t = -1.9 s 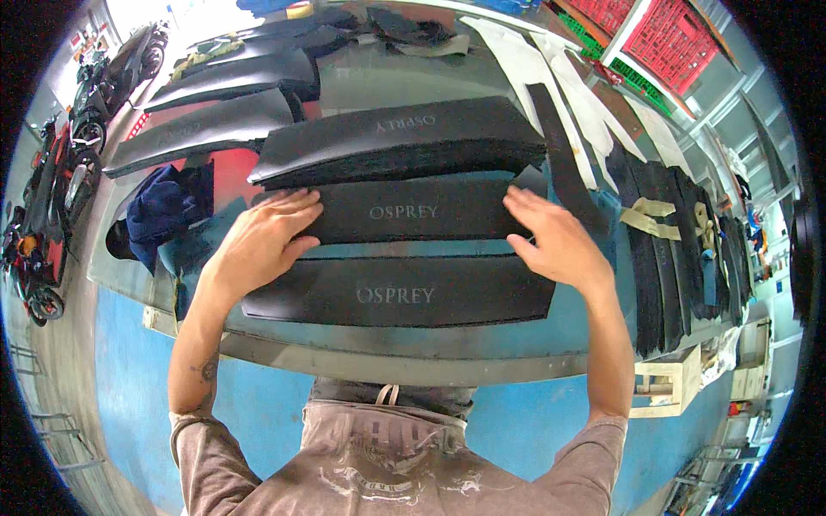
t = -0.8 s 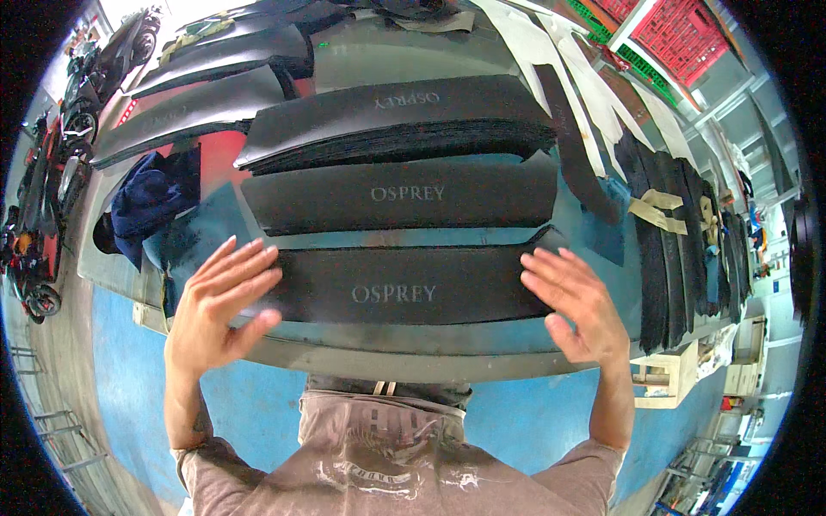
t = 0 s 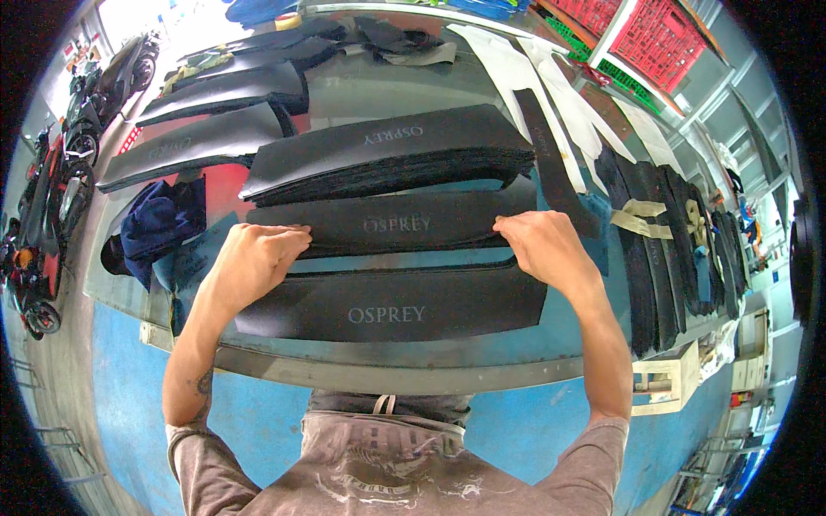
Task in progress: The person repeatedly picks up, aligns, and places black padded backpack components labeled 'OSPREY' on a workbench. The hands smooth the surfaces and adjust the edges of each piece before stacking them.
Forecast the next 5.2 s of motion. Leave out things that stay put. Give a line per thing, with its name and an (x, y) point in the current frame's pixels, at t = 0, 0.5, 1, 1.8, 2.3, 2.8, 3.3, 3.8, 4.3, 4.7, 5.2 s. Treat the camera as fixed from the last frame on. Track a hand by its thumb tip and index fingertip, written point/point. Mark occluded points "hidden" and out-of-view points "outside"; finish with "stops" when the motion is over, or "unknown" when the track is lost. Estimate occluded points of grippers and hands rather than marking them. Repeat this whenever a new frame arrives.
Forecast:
black OSPREY panel: (398, 222) (398, 276) (393, 303) (393, 303) hidden hidden hidden hidden hidden hidden hidden
black OSPREY panel: hidden (397, 223) (397, 223) (402, 225) (392, 307) (392, 307) hidden hidden hidden hidden hidden
black OSPREY panel: hidden hidden hidden hidden (397, 222) (397, 222) (396, 296) (393, 306) (393, 306) hidden hidden
black OSPREY panel: hidden hidden hidden hidden hidden hidden (394, 224) (396, 222) (401, 224) (402, 302) (410, 295)
stack of black OSPREY panels: (390, 308) (390, 308) (390, 308) (390, 308) (390, 308) (390, 308) (390, 308) (390, 308) (390, 308) (390, 308) (412, 297)
left hand: (299, 249)/(302, 240) (240, 299)/(259, 291) (297, 262)/(298, 232) (237, 254)/(259, 233) (285, 296)/(284, 258) (297, 255)/(306, 244) (255, 327)/(275, 304) (301, 251)/(306, 224) (283, 234)/(292, 222) (278, 352)/(275, 315) (324, 352)/(333, 265)
right hand: (508, 236)/(501, 226) (548, 291)/(530, 279) (516, 255)/(509, 220) (559, 243)/(541, 209) (525, 281)/(512, 240) (494, 241)/(490, 236) (543, 310)/(519, 286) (497, 237)/(495, 210) (514, 223)/(506, 211) (508, 347)/(500, 303) (523, 339)/(560, 237)

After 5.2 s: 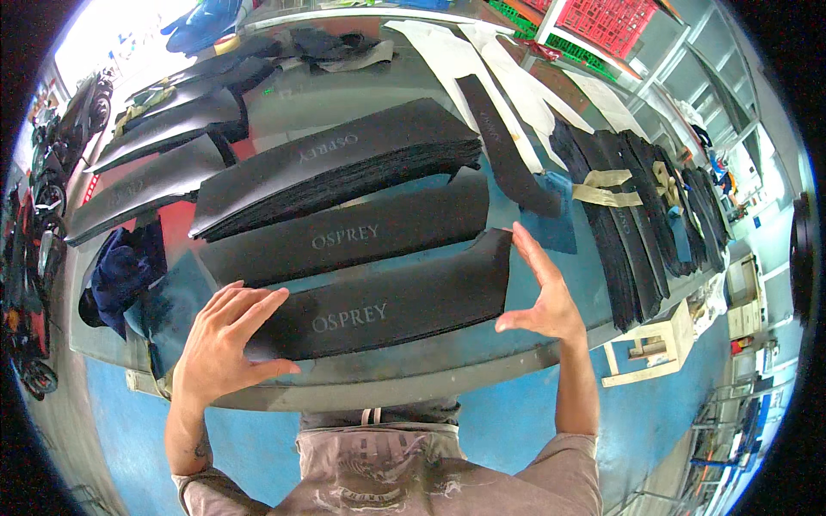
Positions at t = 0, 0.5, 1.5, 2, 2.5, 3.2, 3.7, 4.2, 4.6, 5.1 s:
stack of black OSPREY panels: (351, 239) (351, 239) (346, 235) (349, 228) (357, 227) (377, 222) (354, 227) (353, 223) (375, 232) (381, 398)
black OSPREY panel: (351, 235) (351, 235) (336, 234) (342, 228) (360, 228) (383, 225) (359, 232) (356, 235) (382, 256) (380, 401)
left hand: (292, 377)/(284, 291) (302, 379)/(297, 305) (391, 267)/(402, 189) (394, 268)/(384, 200) (377, 264)/(375, 201) (391, 218)/(373, 200) (313, 258)/(313, 224) (233, 283)/(228, 250) (168, 301)/(144, 244) (261, 428)/(247, 389)
right hand: (491, 336)/(516, 225) (465, 343)/(478, 224) (408, 385)/(397, 358) (475, 320)/(503, 266) (464, 192)/(496, 183) (454, 198)/(467, 182) (461, 195)/(463, 174) (478, 201)/(481, 176) (569, 226)/(584, 195) (520, 356)/(519, 334)

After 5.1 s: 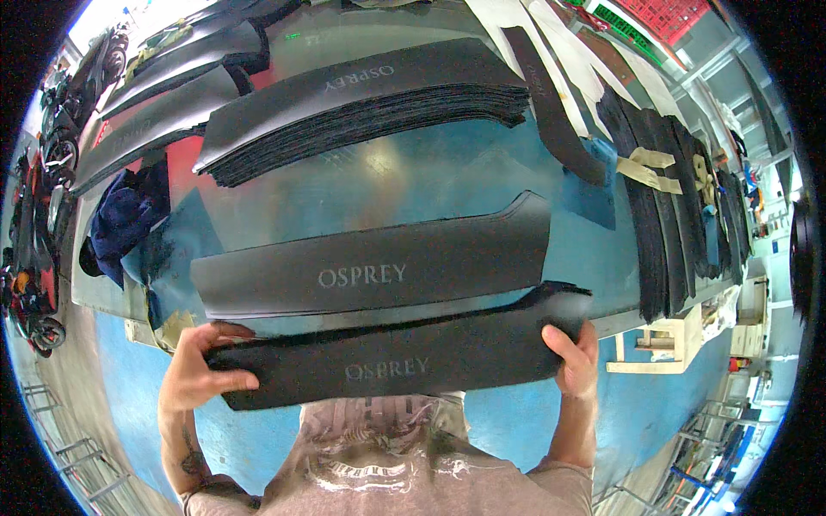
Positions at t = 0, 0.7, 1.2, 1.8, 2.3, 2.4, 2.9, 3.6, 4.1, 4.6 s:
black OSPREY panel: (372, 267) (371, 240) (372, 174) (364, 170) (364, 170) (364, 170) (364, 170) (364, 170) (364, 170) hidden
stack of black OSPREY panels: (394, 360) (393, 319) (393, 248) (384, 277) (368, 292) stops
stack of black OSPREY panels: (372, 271) (372, 244) (372, 180) stops
black OSPREY panel: (394, 364) (392, 320) (393, 247) (383, 276) (371, 284) (371, 284) (377, 295) (382, 308) (368, 137) (364, 173)
left hand: (260, 384)/(249, 339) (241, 313)/(241, 298) (244, 248)/(250, 240) (236, 274)/(238, 263) (325, 341)/(320, 302) (362, 338)/(363, 284) (353, 340)/(356, 292) (360, 336)/(369, 296) (191, 208)/(207, 163) (217, 240)/(232, 190)
right hand: (547, 331)/(547, 307) (549, 285)/(547, 264) (538, 215)/(532, 199) (537, 243)/(533, 220) (478, 310)/(488, 277) (458, 320)/(463, 274) (489, 313)/(479, 278) (521, 315)/(516, 307) (552, 151)/(544, 135) (509, 199)/(486, 160)

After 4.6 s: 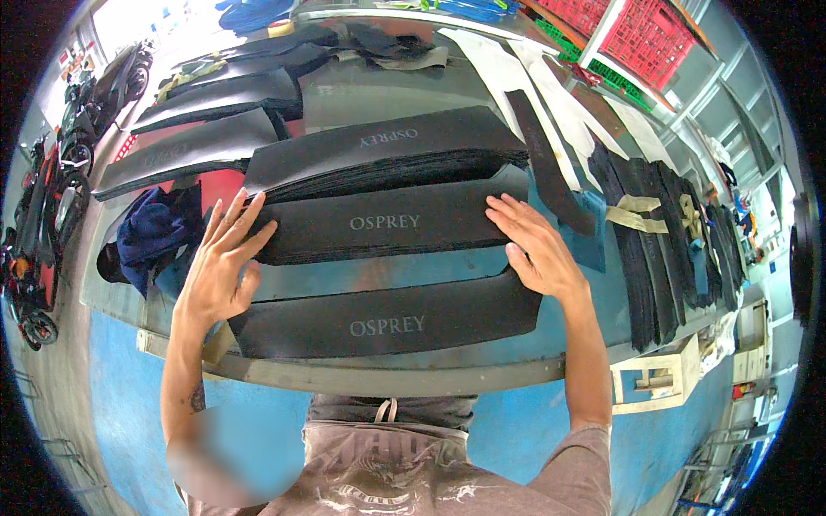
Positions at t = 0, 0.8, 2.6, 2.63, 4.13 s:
black OSPREY panel: (390, 317) (390, 317) (399, 305) (400, 299) (382, 219)
left hand: (250, 268)/(268, 224) (348, 361)/(353, 327) (290, 317)/(296, 288) (273, 316)/(288, 283) (448, 374)/(443, 335)
right hand: (511, 246)/(491, 212) (493, 337)/(487, 298) (567, 302)/(558, 295) (568, 295)/(558, 287) (507, 347)/(498, 329)

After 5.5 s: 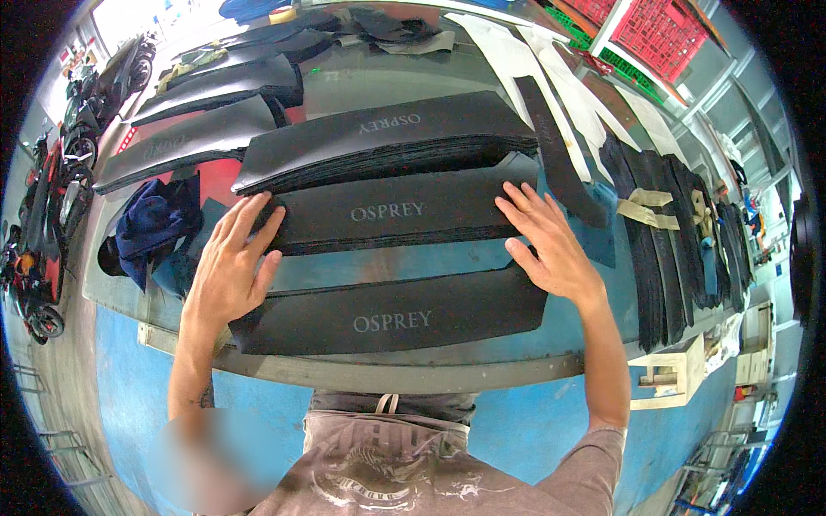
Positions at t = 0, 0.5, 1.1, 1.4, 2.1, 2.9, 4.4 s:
black OSPREY panel: (392, 313) (392, 313) (397, 322) (397, 318) (402, 312) (399, 212) (388, 204)
left hand: (272, 254)/(276, 210) (335, 344)/(334, 289) (457, 359)/(454, 318) (455, 355)/(448, 311) (414, 323)/(426, 289) (252, 221)/(249, 207) (439, 354)/(412, 312)
right hand: (508, 243)/(501, 201) (504, 327)/(495, 282) (513, 346)/(501, 324) (510, 329)/(503, 316) (516, 317)/(507, 298) (560, 202)/(557, 188) (506, 322)/(502, 309)

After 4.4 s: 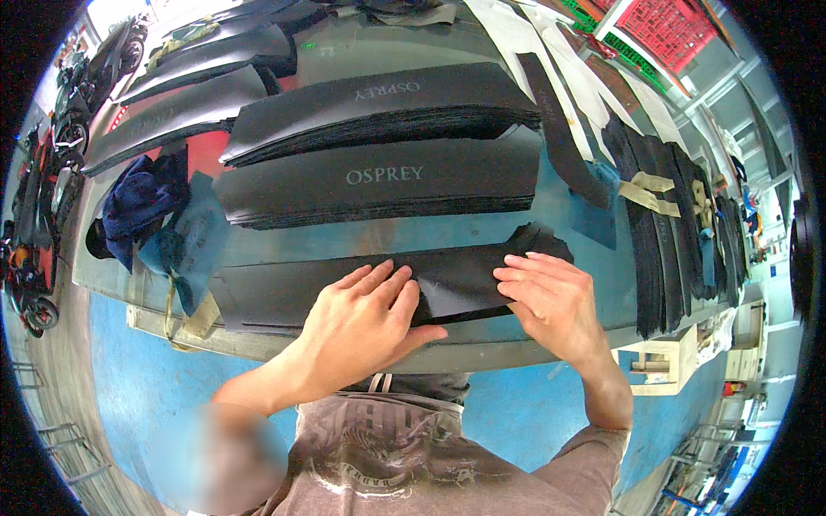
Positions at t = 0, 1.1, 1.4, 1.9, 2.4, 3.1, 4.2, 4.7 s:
black OSPREY panel: (395, 289) (397, 171) (383, 178) (382, 178) (382, 178) (382, 178) hidden hidden
black OSPREY panel: hidden (390, 290) (390, 290) (390, 290) (391, 289) (387, 281) (379, 178) (379, 178)
left hand: (435, 333)/(407, 289) (219, 220)/(249, 169) (237, 223)/(264, 180) (285, 269)/(292, 212) (450, 333)/(445, 289) (362, 296)/(368, 259) (299, 288)/(300, 220) (437, 352)/(420, 286)
right hand: (504, 300)/(501, 287) (566, 185)/(544, 161) (512, 209)/(494, 173) (511, 277)/(501, 233) (496, 311)/(489, 296) (539, 285)/(522, 266) (517, 289)/(514, 231) (501, 314)/(498, 300)

